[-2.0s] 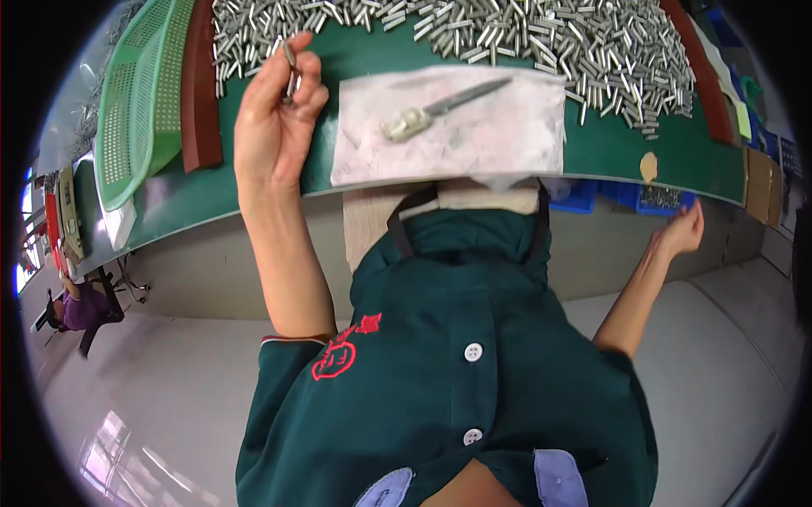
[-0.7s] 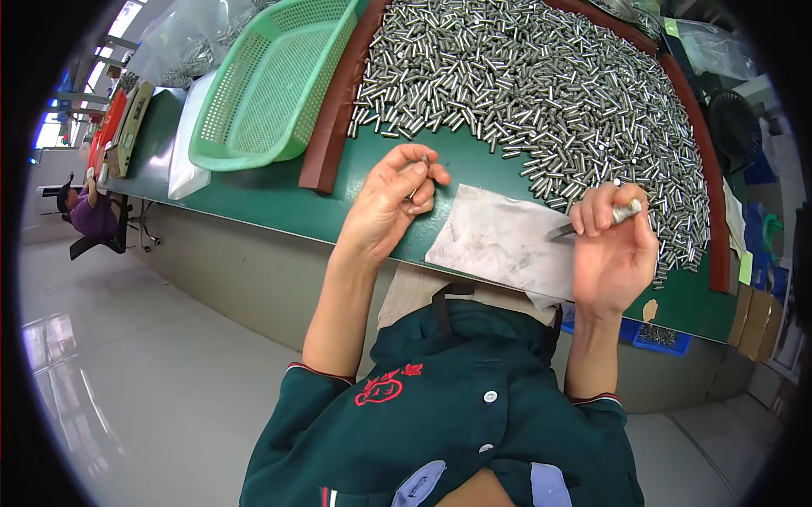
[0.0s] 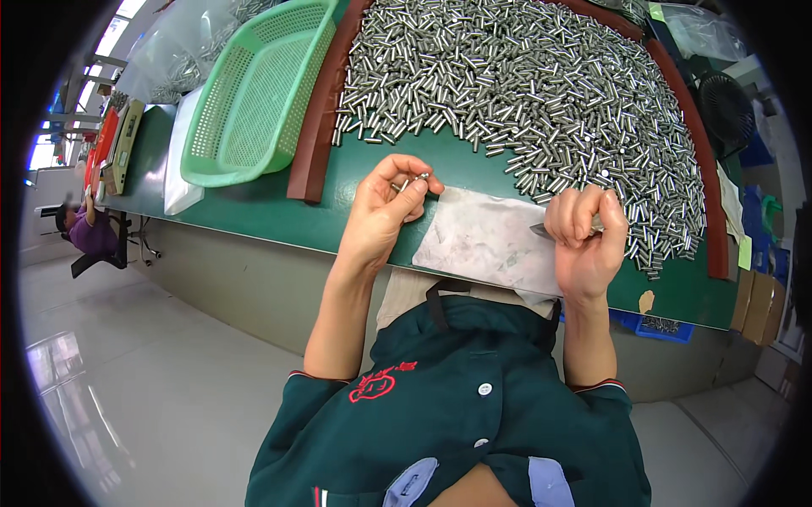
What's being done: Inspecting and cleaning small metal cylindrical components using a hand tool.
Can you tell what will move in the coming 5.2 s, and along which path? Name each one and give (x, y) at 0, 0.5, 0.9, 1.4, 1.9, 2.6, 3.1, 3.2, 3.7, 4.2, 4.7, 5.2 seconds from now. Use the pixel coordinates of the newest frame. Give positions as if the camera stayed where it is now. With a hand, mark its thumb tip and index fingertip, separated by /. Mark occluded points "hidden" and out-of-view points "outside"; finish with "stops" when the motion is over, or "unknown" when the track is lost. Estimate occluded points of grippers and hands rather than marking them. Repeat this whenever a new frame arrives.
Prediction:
metal scraper with taped handle: (567, 229) (564, 229) (564, 229) (564, 230) (563, 230) (568, 228) (544, 216) (544, 215) (540, 206) (535, 216) (522, 218) (519, 219)
handful of small metal cylinders: (401, 186) hidden hidden hidden (416, 150) (425, 171) hidden hidden hidden hidden hidden hidden
small metal cylinder: hidden hidden (467, 147) (439, 134) (444, 146) (463, 173) (491, 218) stops
left hand: (424, 181)/(426, 169) (445, 141)/(453, 143) (463, 151)/(463, 141) (435, 133)/(433, 140) (439, 146)/(444, 142) (454, 171)/(462, 170) (481, 222)/(481, 210) (480, 222)/(481, 212) (482, 221)/(480, 220) stops
right hand: (606, 193)/(583, 234) (608, 188)/(588, 226) (609, 191)/(588, 228) (608, 192)/(586, 229) (607, 190)/(588, 228) (621, 190)/(599, 228) (595, 162)/(574, 207) (599, 163)/(577, 208) (597, 165)/(569, 198) (614, 171)/(581, 219) (596, 165)/(574, 222) (593, 168)/(575, 224)

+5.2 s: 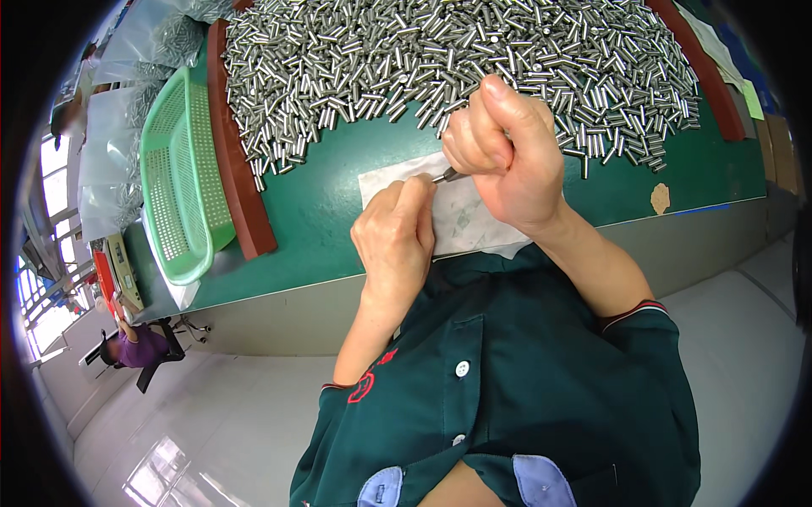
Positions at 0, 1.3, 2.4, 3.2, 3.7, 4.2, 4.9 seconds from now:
metal scraper with taped handle: (458, 171) hidden (521, 172) (509, 168) (506, 167) (512, 164) (510, 159)
left hand: (426, 191)/(425, 189) (414, 184)/(431, 190) (485, 204)/(486, 195) (273, 337)/(269, 340) (277, 268)/(270, 274) (398, 121)/(398, 111) (398, 127)/(398, 113)
right hand: (494, 78)/(510, 158) (531, 98)/(559, 165) (544, 78)/(564, 152) (546, 99)/(571, 168) (553, 100)/(572, 170) (551, 99)/(570, 172) (545, 104)/(567, 174)

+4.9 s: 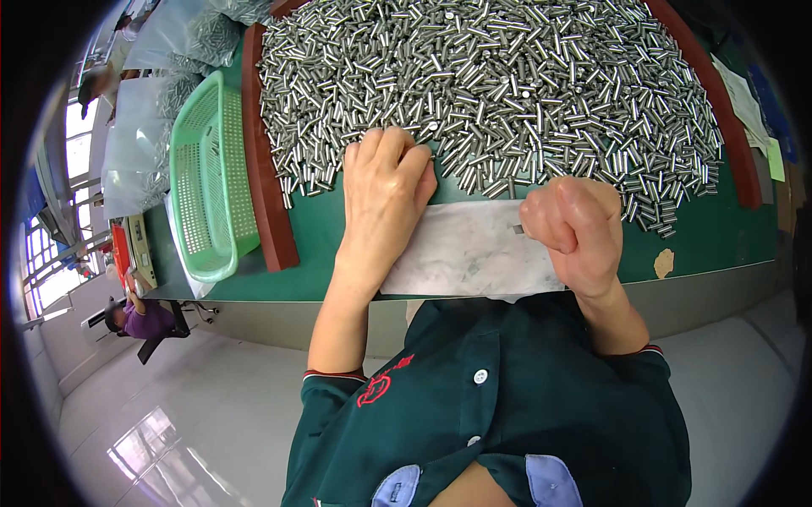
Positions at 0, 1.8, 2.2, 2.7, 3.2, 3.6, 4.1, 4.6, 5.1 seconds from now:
metal scraper with taped handle: (521, 228) (521, 232) (521, 232) (515, 238) (485, 239) stops
small metal cylinder: hidden (395, 149) (406, 163) (463, 223) (466, 233) stops
left hand: (424, 167)/(426, 155) (394, 154)/(396, 145) (404, 167)/(416, 150) (444, 240)/(455, 219) (458, 239)/(457, 236) stops
right hand: (562, 181)/(573, 246) (562, 175)/(572, 237) (563, 170)/(570, 235) (584, 165)/(578, 240) (533, 153)/(534, 224) unknown

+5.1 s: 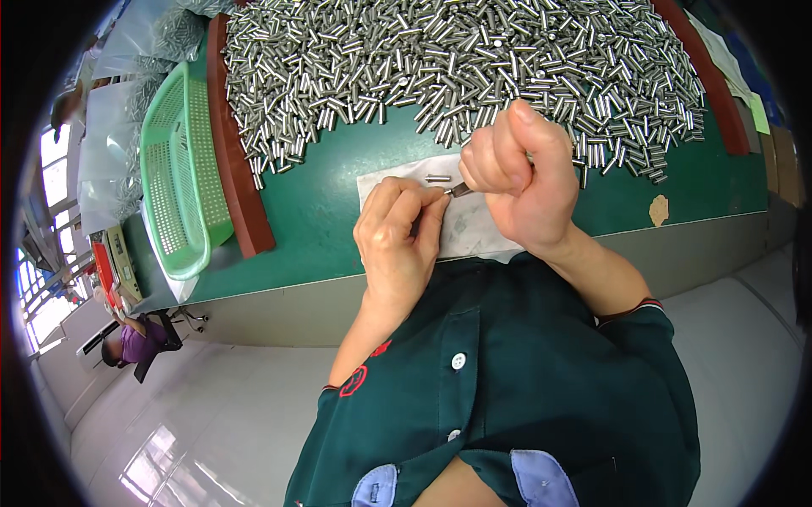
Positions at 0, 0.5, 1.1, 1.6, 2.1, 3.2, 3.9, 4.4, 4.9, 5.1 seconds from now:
small metal cylinder: (447, 191) (443, 188) (435, 169) (392, 165) (373, 166) (392, 149) (380, 143) hidden hidden hidden
small metal cylinder: (438, 177) (438, 179) (438, 165) (401, 164) (384, 168) (362, 165) hidden hidden hidden hidden
left hand: (440, 201)/(434, 199) (437, 196)/(434, 185) (435, 178)/(431, 171) (380, 160)/(412, 147) (359, 155)/(390, 144) (391, 154)/(395, 142) (371, 145)/(389, 124) (367, 121)/(357, 124) (384, 129)/(377, 119) (383, 123)/(357, 137)
right hand: (522, 100)/(527, 178) (540, 105)/(539, 177) stops

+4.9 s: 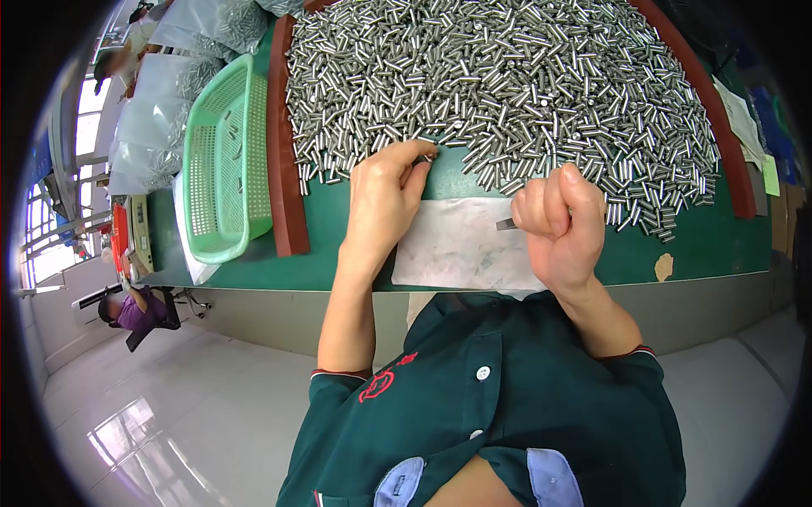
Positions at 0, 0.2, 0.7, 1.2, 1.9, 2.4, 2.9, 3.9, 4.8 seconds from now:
handful of small metal cylinders: (425, 157) (427, 157) (430, 158) (437, 153) (433, 216) (416, 207) (419, 202) (421, 217) (463, 229)
left hand: (432, 163)/(427, 152) (431, 157)/(406, 166) (431, 162)/(419, 161) (431, 162)/(430, 152) (430, 215)/(431, 206) (426, 208)/(429, 207) (423, 203)/(435, 193) (439, 222)/(435, 210) (464, 233)/(462, 227)

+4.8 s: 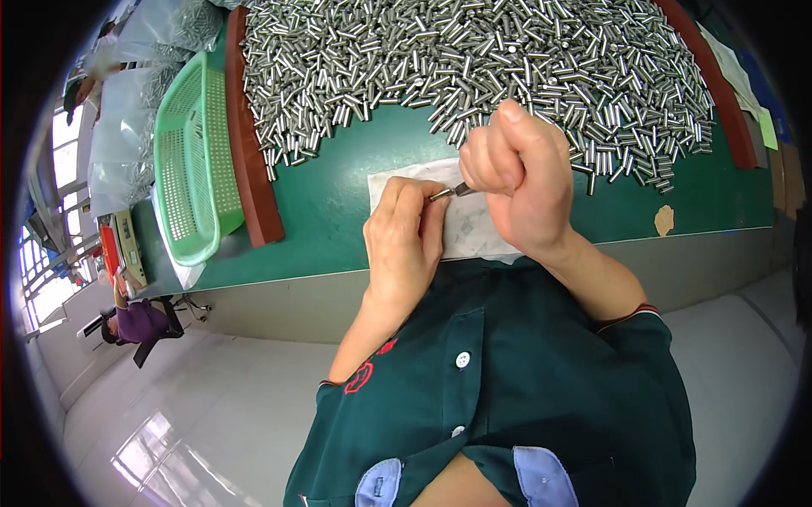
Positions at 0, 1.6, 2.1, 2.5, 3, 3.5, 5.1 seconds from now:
handful of small metal cylinders: (439, 194) (441, 194) (441, 195) (440, 195) (441, 196) (421, 198) hidden
left hand: (441, 199)/(437, 192) (442, 199)/(436, 193) (441, 198)/(437, 193) (440, 199)/(436, 194) (441, 198)/(439, 194) (432, 197)/(427, 196) (418, 177)/(413, 169)
right hand: (511, 100)/(520, 177) (512, 102)/(520, 179) (511, 103)/(520, 179) (515, 100)/(523, 175) (484, 125)/(498, 194) (510, 121)/(515, 191) (519, 114)/(524, 183)

